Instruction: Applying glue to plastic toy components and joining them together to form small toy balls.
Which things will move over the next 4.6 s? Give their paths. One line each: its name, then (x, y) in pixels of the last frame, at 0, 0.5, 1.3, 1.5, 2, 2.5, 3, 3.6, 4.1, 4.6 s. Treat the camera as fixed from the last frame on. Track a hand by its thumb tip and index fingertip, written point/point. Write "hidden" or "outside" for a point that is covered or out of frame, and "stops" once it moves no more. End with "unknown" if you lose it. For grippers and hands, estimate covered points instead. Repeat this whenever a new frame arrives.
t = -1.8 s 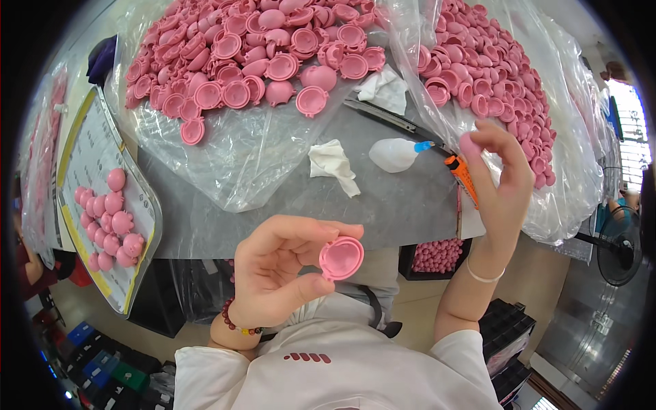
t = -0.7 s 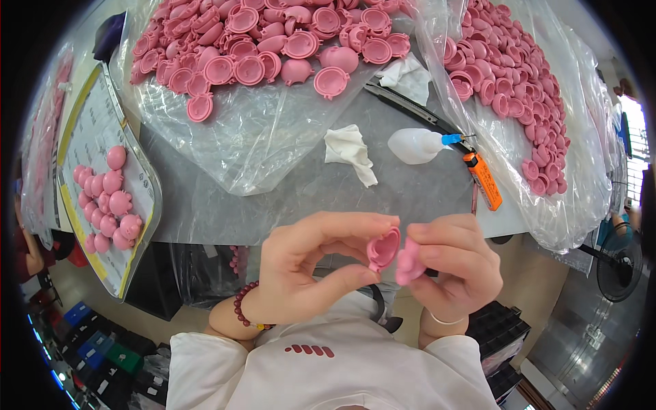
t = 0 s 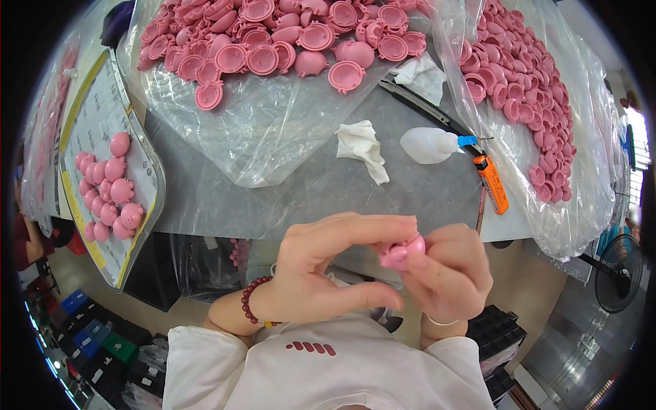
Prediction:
white glue bottle with blue nozzle: (430, 146) (430, 146) (459, 171) (454, 176) (453, 182) (465, 198) (438, 274) (499, 319) (492, 325) (495, 314)
pink plastic half shell: (396, 253) (386, 268) (373, 255) (369, 270) (105, 177) hidden hidden hidden hidden hidden
small pink plastic cap: (409, 252) (394, 272) hidden hidden hidden hidden hidden hidden hidden hidden
pink plastic half shell: (209, 95) (209, 95) (209, 95) (209, 95) (209, 95) (257, 175) (375, 234) (390, 249) (397, 254) (392, 256)
left hand: (389, 289)/(399, 232) (390, 306)/(398, 245) (327, 266)/(399, 233) (339, 296)/(396, 251) (116, 178)/(103, 162) (264, 190)/(248, 149) (376, 261)/(374, 202) (368, 274)/(384, 209) (378, 285)/(385, 218) (379, 295)/(382, 226)
right hand: (395, 267)/(411, 259) (418, 270)/(448, 250) (447, 174)/(453, 157) (439, 179)/(447, 158) (437, 187)/(445, 165) (459, 210)/(451, 182) (424, 302)/(415, 241) (500, 373)/(496, 271) (480, 390)/(477, 276) (494, 375)/(491, 260)

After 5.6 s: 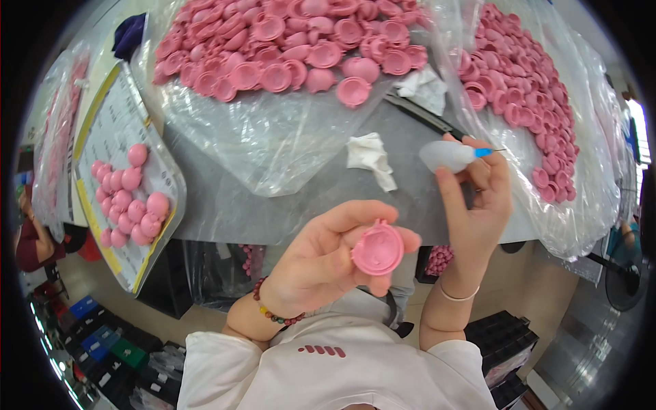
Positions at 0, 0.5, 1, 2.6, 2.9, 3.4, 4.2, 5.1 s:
white glue bottle with blue nozzle: (448, 156) (440, 157) (440, 157) (444, 156) (471, 187) (463, 190) (468, 197) (455, 278)
pink plastic half shell: (378, 249) (364, 253) (379, 244) (392, 278) (370, 267) (339, 263) hidden hidden
small pink plastic cap: hidden (533, 176) (440, 202) (397, 283) hidden hidden hidden hidden
pink plastic half shell: (245, 76) (245, 76) (245, 76) (245, 76) (245, 76) (245, 76) (232, 106) (397, 266)
left hand: (341, 258)/(382, 200) (349, 283)/(356, 216) (365, 269)/(375, 209) (397, 315)/(404, 251) (329, 292)/(395, 236) (313, 296)/(341, 235) (247, 145)/(239, 122) (393, 288)/(395, 229)
right hand: (445, 174)/(471, 146) (534, 177)/(541, 164) (450, 225)/(441, 193) (446, 181)/(475, 152) (462, 192)/(469, 168) (461, 196)/(461, 170) (463, 208)/(462, 181) (455, 305)/(440, 260)

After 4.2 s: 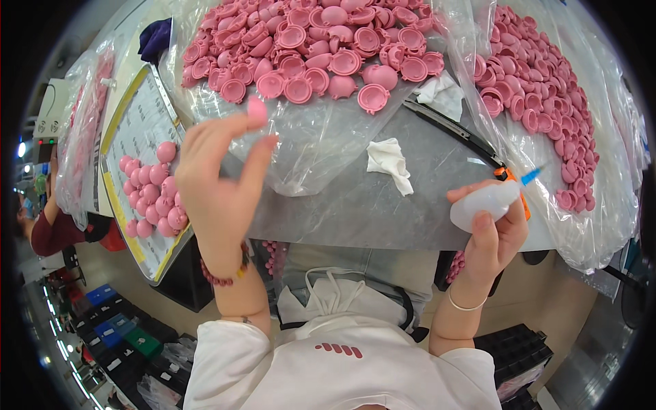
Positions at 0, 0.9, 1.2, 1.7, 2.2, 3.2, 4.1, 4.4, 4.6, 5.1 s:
white glue bottle with blue nozzle: (485, 204) (467, 284) (467, 276) (506, 314) (488, 323) (484, 321) (455, 166) stops
pink plastic half shell: (257, 110) (409, 268) (411, 260) (407, 256) (405, 256) (391, 247) (367, 265) (369, 264) (378, 258) (422, 264)
small pink plastic cap: hidden hidden hidden hidden hidden hidden (562, 196) (478, 222) (475, 212) (435, 267)
left hand: (272, 147)/(265, 125) (406, 291)/(410, 232) (407, 284)/(424, 235) (394, 286)/(405, 217) (390, 286)/(398, 224) (377, 277)/(382, 214) (322, 276)/(344, 220) (328, 278)/(351, 223) (339, 282)/(360, 222) (409, 279)/(424, 241)
right hand: (479, 214)/(480, 187) (465, 311)/(454, 265) (461, 306)/(449, 255) (507, 369)/(500, 281) (477, 383)/(472, 286) (484, 368)/(475, 284) (559, 196)/(568, 186) (492, 216)/(488, 211) (483, 218)/(488, 200) (431, 276)/(445, 247)

